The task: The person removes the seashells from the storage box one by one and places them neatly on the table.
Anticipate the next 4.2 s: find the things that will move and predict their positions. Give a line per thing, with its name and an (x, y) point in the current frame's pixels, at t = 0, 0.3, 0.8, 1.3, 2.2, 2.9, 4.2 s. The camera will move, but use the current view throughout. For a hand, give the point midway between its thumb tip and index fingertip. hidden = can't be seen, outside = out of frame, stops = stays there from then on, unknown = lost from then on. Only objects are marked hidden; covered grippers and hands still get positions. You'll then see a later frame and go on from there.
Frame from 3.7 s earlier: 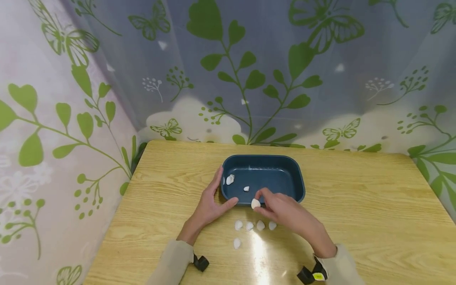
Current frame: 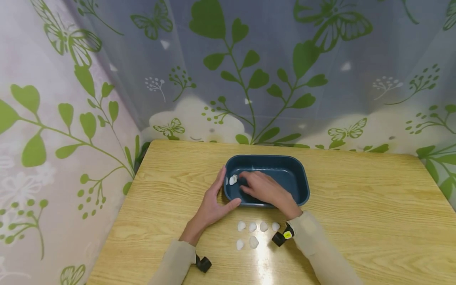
large white seashell: (232, 180) (232, 180) (232, 183) (233, 187) (238, 184) (238, 187) (246, 189)
right hand: (239, 181) (235, 179) (233, 183) (234, 188) (238, 182) (238, 185) (246, 187)

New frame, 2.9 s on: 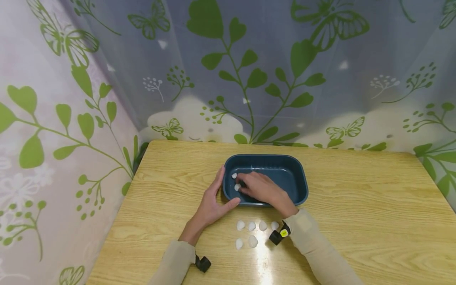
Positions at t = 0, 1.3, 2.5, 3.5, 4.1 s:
large white seashell: (237, 187) (245, 188) (262, 205) (264, 239) (265, 241)
right hand: (237, 185) (245, 186) (262, 202) (265, 234) (265, 235)

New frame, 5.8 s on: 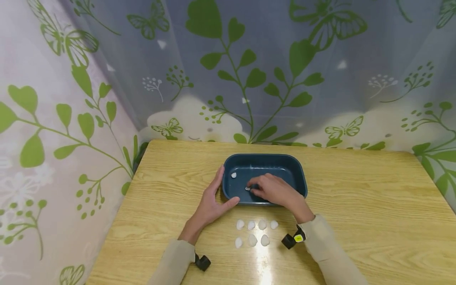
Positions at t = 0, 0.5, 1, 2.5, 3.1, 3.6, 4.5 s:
small off-white seashell: (248, 188) (251, 187) (257, 187) (257, 186) (257, 186) (261, 187) (279, 200)
right hand: (247, 187) (250, 186) (258, 183) (255, 185) (257, 183) (260, 184) (277, 198)

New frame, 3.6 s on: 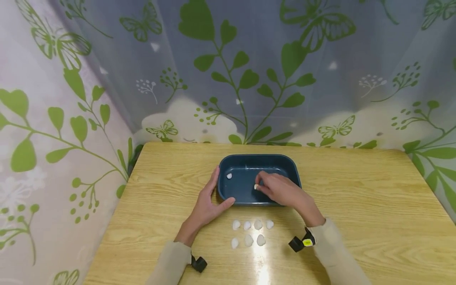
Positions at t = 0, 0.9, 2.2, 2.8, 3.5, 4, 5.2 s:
small off-white seashell: (256, 187) (274, 199) (278, 224) stops
right hand: (255, 184) (272, 197) (277, 220) (273, 221) (263, 197) (252, 181) (231, 177)

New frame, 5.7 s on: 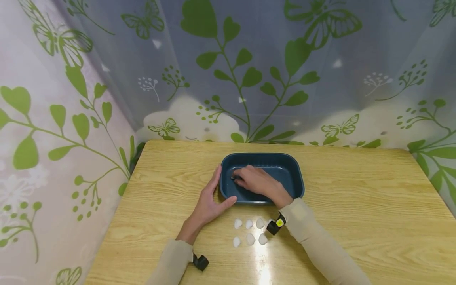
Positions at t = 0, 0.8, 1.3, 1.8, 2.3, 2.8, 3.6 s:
small white seashell: (233, 177) (240, 180) (240, 182) (243, 182) (246, 182) (254, 183) (276, 209)
right hand: (234, 179) (242, 180) (239, 180) (242, 181) (245, 181) (252, 181) (274, 206)

